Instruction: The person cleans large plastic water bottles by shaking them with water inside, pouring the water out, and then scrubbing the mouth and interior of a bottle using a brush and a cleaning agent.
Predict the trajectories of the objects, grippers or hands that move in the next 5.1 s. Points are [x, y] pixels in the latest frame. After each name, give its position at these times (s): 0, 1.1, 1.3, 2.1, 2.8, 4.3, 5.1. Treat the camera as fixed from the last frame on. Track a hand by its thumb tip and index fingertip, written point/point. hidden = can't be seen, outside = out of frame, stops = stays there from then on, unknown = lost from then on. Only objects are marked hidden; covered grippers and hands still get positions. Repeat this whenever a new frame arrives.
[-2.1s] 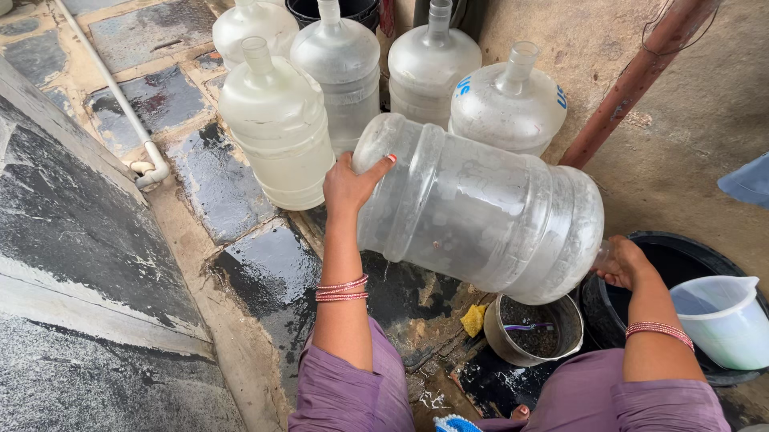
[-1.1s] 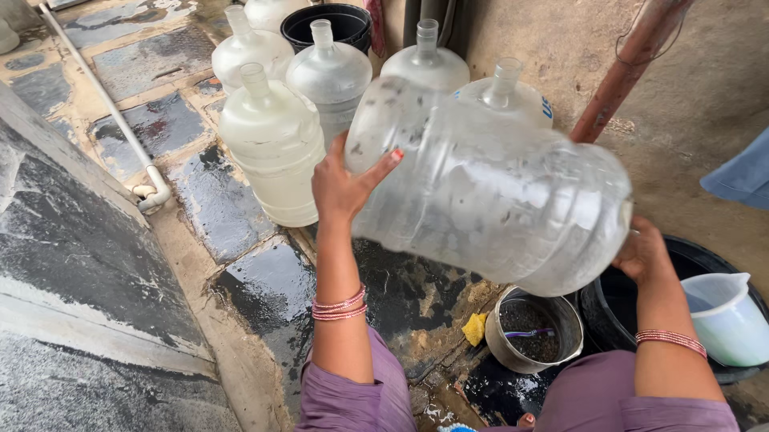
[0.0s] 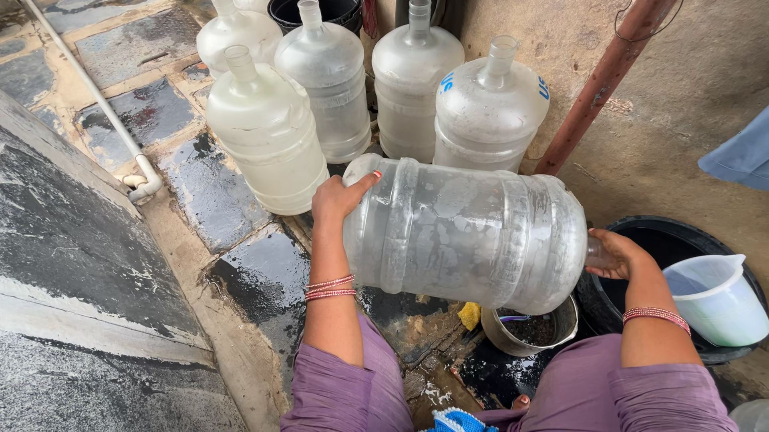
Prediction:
large clear plastic water bottle: [465, 233] [467, 235] [468, 234] [493, 129] [475, 210] [467, 236] [457, 234]
left hand: [378, 178]/[346, 192] [367, 171]/[349, 190] [348, 170]/[347, 184] [302, 147]/[311, 112] [359, 164]/[335, 176] [368, 182]/[337, 199] [372, 180]/[335, 197]
right hand: [591, 231]/[586, 247] [592, 232]/[589, 251] [594, 232]/[589, 247] [677, 174]/[664, 167] [651, 180]/[628, 194] [640, 205]/[621, 238] [600, 220]/[594, 237]

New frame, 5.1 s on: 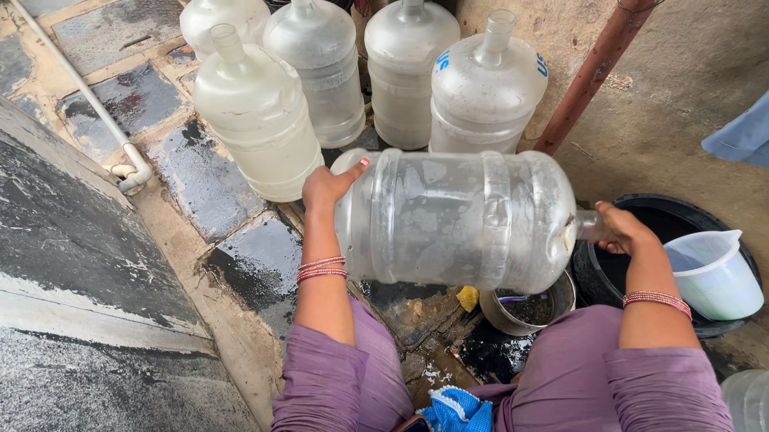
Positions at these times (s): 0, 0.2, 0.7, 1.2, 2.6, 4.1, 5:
large clear plastic water bottle: [455, 220] [477, 137] [491, 167] [471, 220] [481, 194] [463, 207] [544, 88]
left hand: [368, 166]/[331, 184] [323, 116]/[315, 103] [363, 143]/[348, 138] [375, 173]/[341, 178] [368, 151]/[339, 155] [346, 163]/[329, 186] [353, 172]/[313, 77]
right hand: [598, 203]/[591, 221] [680, 167]/[657, 168] [678, 173]/[658, 177] [619, 201]/[606, 226] [666, 181]/[653, 189] [714, 159]/[627, 176] [760, 151]/[732, 146]

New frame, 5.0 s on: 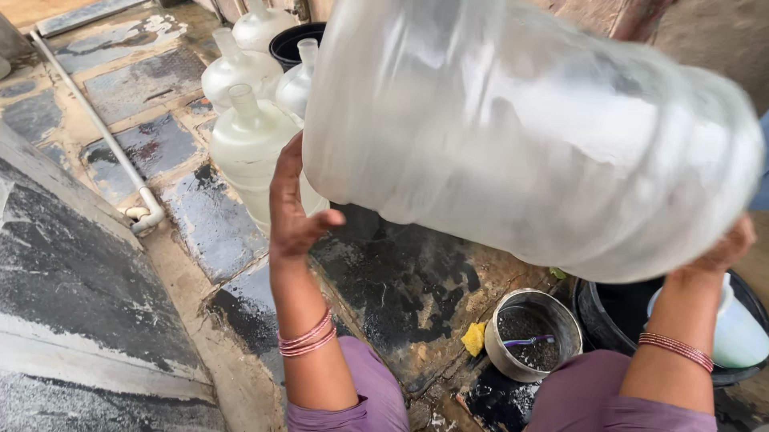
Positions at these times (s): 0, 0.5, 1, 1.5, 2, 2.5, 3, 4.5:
large clear plastic water bottle: [523, 134] [486, 198] [472, 245] [468, 223] [494, 165] [473, 245] [462, 245] [455, 264]
left hand: [347, 211]/[312, 127] [359, 174]/[336, 170] [368, 198]/[338, 215] [357, 188]/[331, 198] [351, 180]/[318, 144] [359, 196]/[334, 218] [358, 193]/[334, 215] [368, 205]/[338, 227]
right hand: [731, 189]/[705, 184] [697, 195]/[669, 201] [631, 225]/[637, 253] [643, 201]/[639, 224] [680, 196]/[649, 192] [650, 202]/[625, 221] [632, 212]/[611, 234] [596, 241]/[593, 263]

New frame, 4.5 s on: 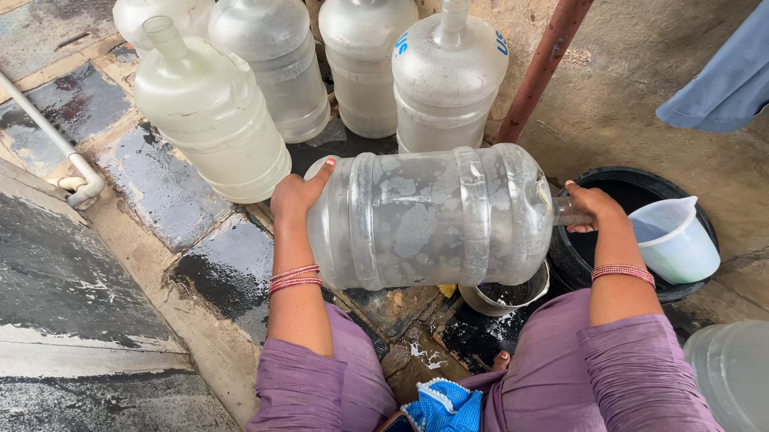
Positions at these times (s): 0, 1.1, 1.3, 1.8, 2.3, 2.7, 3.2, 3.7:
large clear plastic water bottle: [430, 218] [445, 109] [437, 145] [432, 205] [473, 111] [440, 177] [437, 194] [459, 170]
left hand: [333, 164]/[303, 190] [303, 129]/[266, 84] [315, 135]/[281, 121] [330, 160]/[297, 180] [287, 168]/[266, 110] [318, 146]/[304, 149] [328, 159]/[303, 174] [308, 151]/[314, 161]
right hand: [568, 183]/[565, 206] [674, 123]/[642, 119] [646, 130]/[614, 139] [579, 170]/[570, 197] [714, 132]/[673, 122] [633, 136]/[607, 150] [598, 151]/[586, 180] [732, 93]/[701, 93]

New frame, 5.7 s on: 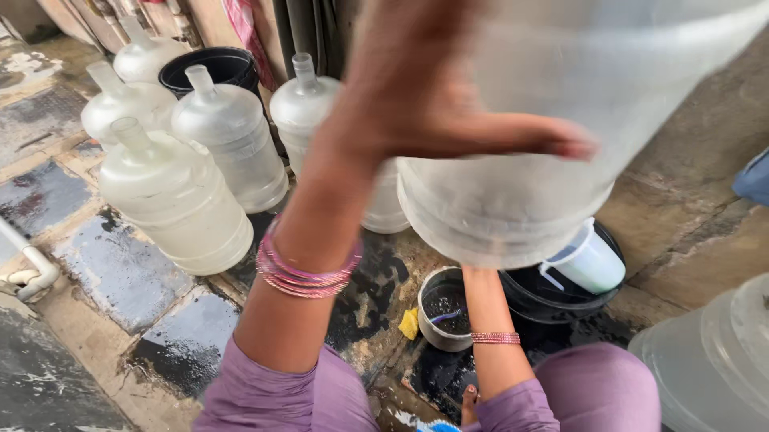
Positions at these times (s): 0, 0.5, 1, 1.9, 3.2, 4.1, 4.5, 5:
large clear plastic water bottle: [553, 108] [459, 120] [541, 160] [544, 162] [552, 162] [593, 135] [583, 130] [469, 135]
right hand: [464, 186]/[452, 181] [457, 215]/[453, 211] [472, 227]/[474, 224] [476, 238]/[480, 228] [466, 256]/[467, 249] [486, 200]/[479, 192] [481, 215]/[472, 207] [486, 214]/[476, 207]

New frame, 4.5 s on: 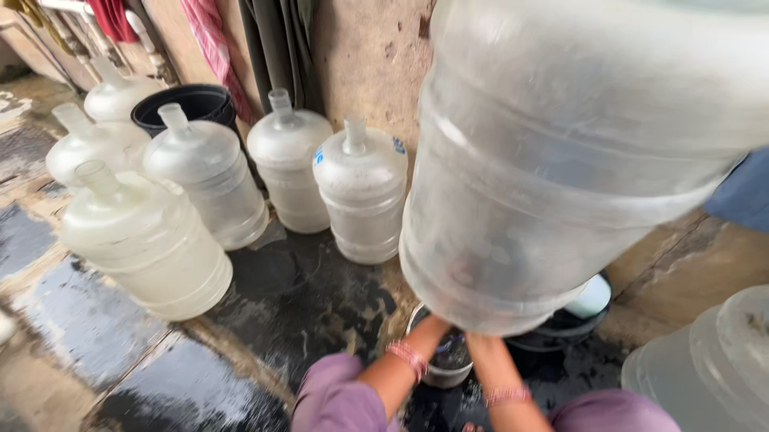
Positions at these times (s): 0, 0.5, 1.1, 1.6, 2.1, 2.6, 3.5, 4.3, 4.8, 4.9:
large clear plastic water bottle: [553, 162] [445, 172] [232, 246] [226, 262] [327, 263] [336, 274] stops
translucent white plastic mug: [589, 295] [589, 295] [589, 295] [589, 295] [558, 273] [536, 269] [443, 242] [325, 184] stops
left hand: [496, 265]/[474, 250] [483, 268]/[464, 255] [402, 229]/[397, 213] [237, 228]/[280, 216] [321, 232]/[357, 232] [322, 236]/[370, 246] [322, 237]/[330, 244] [340, 254]/[286, 231] [356, 256]/[292, 228] [358, 257]/[295, 227]
right hand: [466, 255]/[456, 247] [471, 253]/[460, 246] [437, 315]/[440, 306] [427, 314]/[430, 311] [536, 295]/[537, 274] [531, 294]/[534, 295] [462, 237]/[478, 228] [360, 194]/[370, 175] [359, 199]/[369, 180] [354, 195]/[365, 176]

